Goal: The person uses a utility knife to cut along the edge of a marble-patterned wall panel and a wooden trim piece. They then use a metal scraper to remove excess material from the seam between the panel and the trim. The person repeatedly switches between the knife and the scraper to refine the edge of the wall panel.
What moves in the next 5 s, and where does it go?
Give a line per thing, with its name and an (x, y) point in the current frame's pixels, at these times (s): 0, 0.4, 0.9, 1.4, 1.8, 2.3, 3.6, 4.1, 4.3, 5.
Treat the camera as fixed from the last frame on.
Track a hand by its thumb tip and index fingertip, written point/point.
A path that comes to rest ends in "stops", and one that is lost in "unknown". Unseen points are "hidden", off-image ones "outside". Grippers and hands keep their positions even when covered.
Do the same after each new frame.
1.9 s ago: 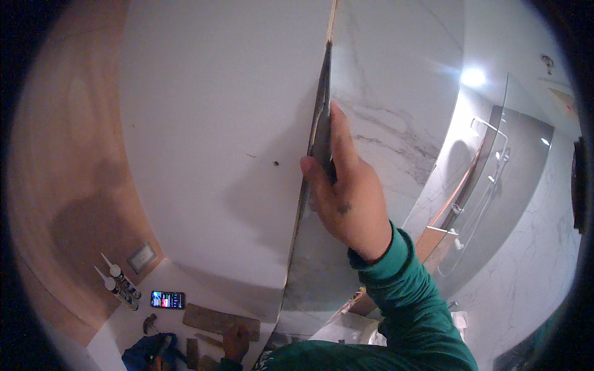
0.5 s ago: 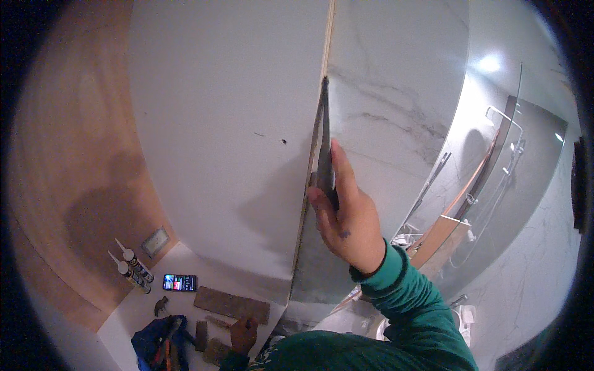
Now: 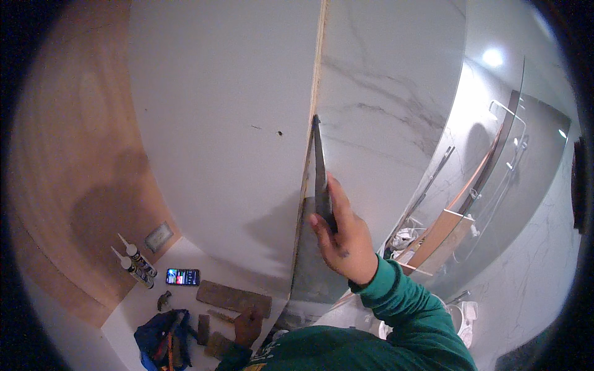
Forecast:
gray metal scraper: (321, 176) (328, 139) (316, 186) (316, 204) (316, 181) (308, 194) (335, 230) (390, 220) (387, 221) (384, 222)
left hand: (260, 314)/(258, 313) (260, 314)/(258, 312) (256, 316)/(253, 314) (260, 313)/(258, 310) (259, 312)/(257, 310) (260, 312)/(259, 311) (276, 287)/(276, 284) (323, 221)/(311, 190) (326, 218)/(312, 184) (330, 214)/(309, 174)
right hand: (316, 218)/(334, 172) (322, 180)/(342, 130) (308, 224)/(326, 181) (309, 241)/(324, 202) (307, 223)/(323, 179) (302, 230)/(318, 189) (331, 265)/(335, 234) (371, 254)/(374, 229) (371, 254)/(372, 227) (368, 254)/(368, 229)

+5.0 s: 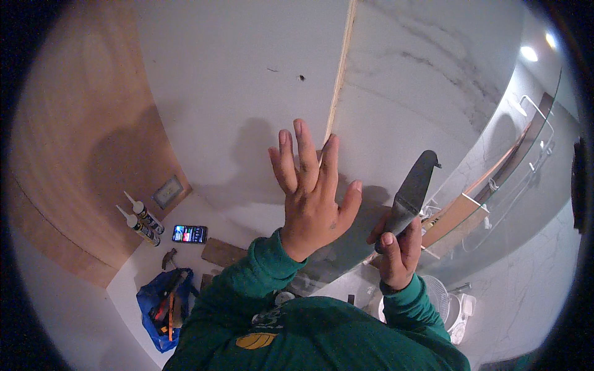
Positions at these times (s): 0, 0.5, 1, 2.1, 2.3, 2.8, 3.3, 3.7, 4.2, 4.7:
gray metal scraper: (409, 201) (406, 203) (398, 204) (390, 199) (387, 198) (384, 199) (402, 212) (438, 211) (451, 211) (451, 207)
left hand: (352, 183)/(333, 134) (362, 181)/(339, 126) (357, 94)/(354, 31) outside unknown
right hand: (387, 235)/(391, 205) (385, 236)/(392, 206) (381, 234)/(385, 206) (374, 231)/(381, 201) (373, 231)/(381, 201) (374, 231)/(379, 200) (391, 247)/(397, 208) (429, 237)/(430, 211) (441, 232)/(441, 219) (444, 228)/(442, 215)

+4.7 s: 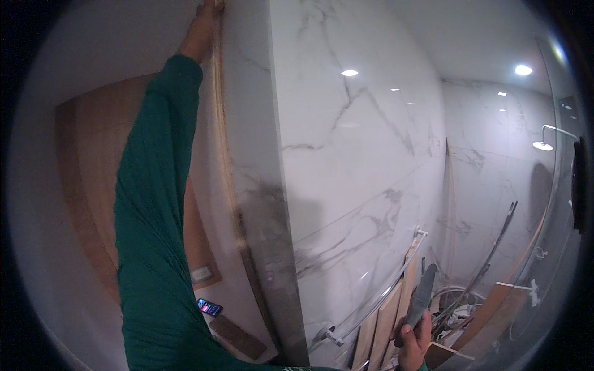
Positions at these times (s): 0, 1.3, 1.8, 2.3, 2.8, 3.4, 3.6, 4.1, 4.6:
gray metal scraper: (419, 301) (374, 309) (281, 328) (231, 345) (245, 339) (239, 334) stops
left hand: (208, 2)/(217, 4) (252, 292)/(263, 290) (294, 351)/(295, 341) (242, 353)/(243, 354) (245, 340)/(243, 338) (247, 337)/(241, 340) (245, 338)/(242, 340) outside (232, 351)/(229, 349)
right hand: (407, 324)/(408, 311) (362, 337)/(366, 313) (301, 354)/(301, 342) (317, 366)/(315, 352) outside outside outside outside outside

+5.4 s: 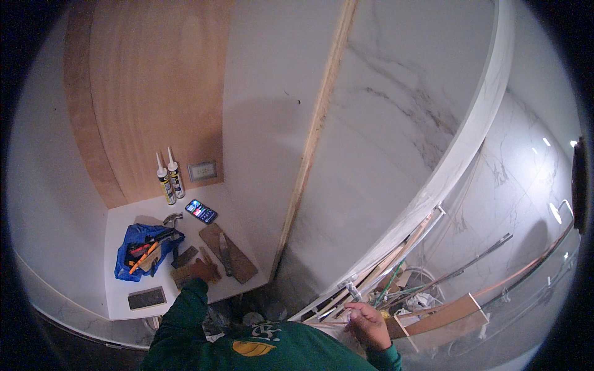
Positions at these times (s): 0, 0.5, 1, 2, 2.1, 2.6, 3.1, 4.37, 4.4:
yellow utility knife: (208, 260) (208, 260) (200, 256) outside outside hidden hidden hidden hidden
left hand: (215, 267)/(200, 265) (216, 272)/(203, 267) (211, 268)/(204, 267) outside outside unknown
right hand: (353, 313)/(344, 317) (340, 321)/(336, 325) (366, 318)/(359, 322) (372, 259)/(372, 265) (371, 261)/(371, 265) (368, 262)/(368, 264) (367, 263)/(369, 266) (369, 264)/(374, 270) (369, 264)/(373, 270)

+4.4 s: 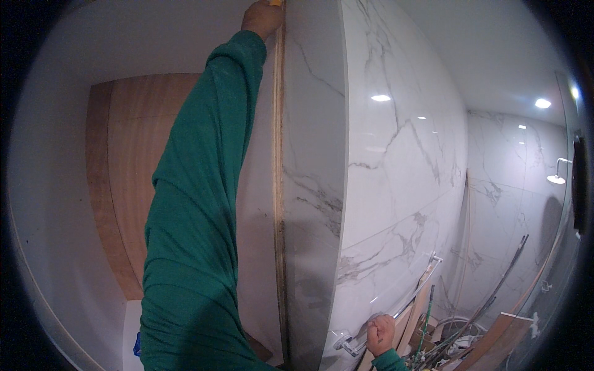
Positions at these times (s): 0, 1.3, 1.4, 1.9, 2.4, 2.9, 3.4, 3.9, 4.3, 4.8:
left hand: outside/(273, 6) outside/(262, 1) outside/(262, 2) outside outside/(265, 1) outside/(268, 2) outside/(265, 2) outside/(268, 3) (271, 7)/(269, 8) (266, 14)/(265, 11)

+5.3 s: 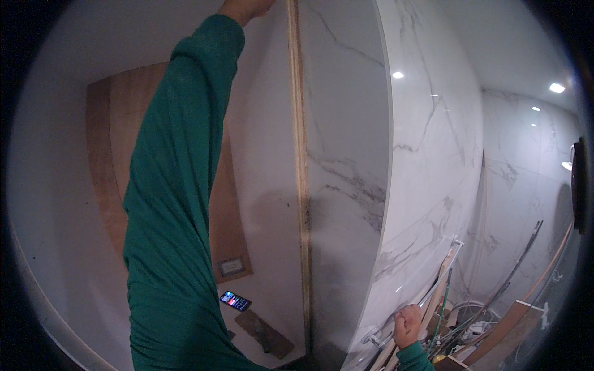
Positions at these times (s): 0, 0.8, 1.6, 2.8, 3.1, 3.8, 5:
yellow utility knife: hidden hidden hidden (283, 17) (280, 22) (276, 36) (276, 73)
left hand: outside outside (272, 3)/outside (278, 19)/(281, 14) (276, 26)/(278, 18) (273, 44)/(272, 29) (273, 85)/(275, 66)

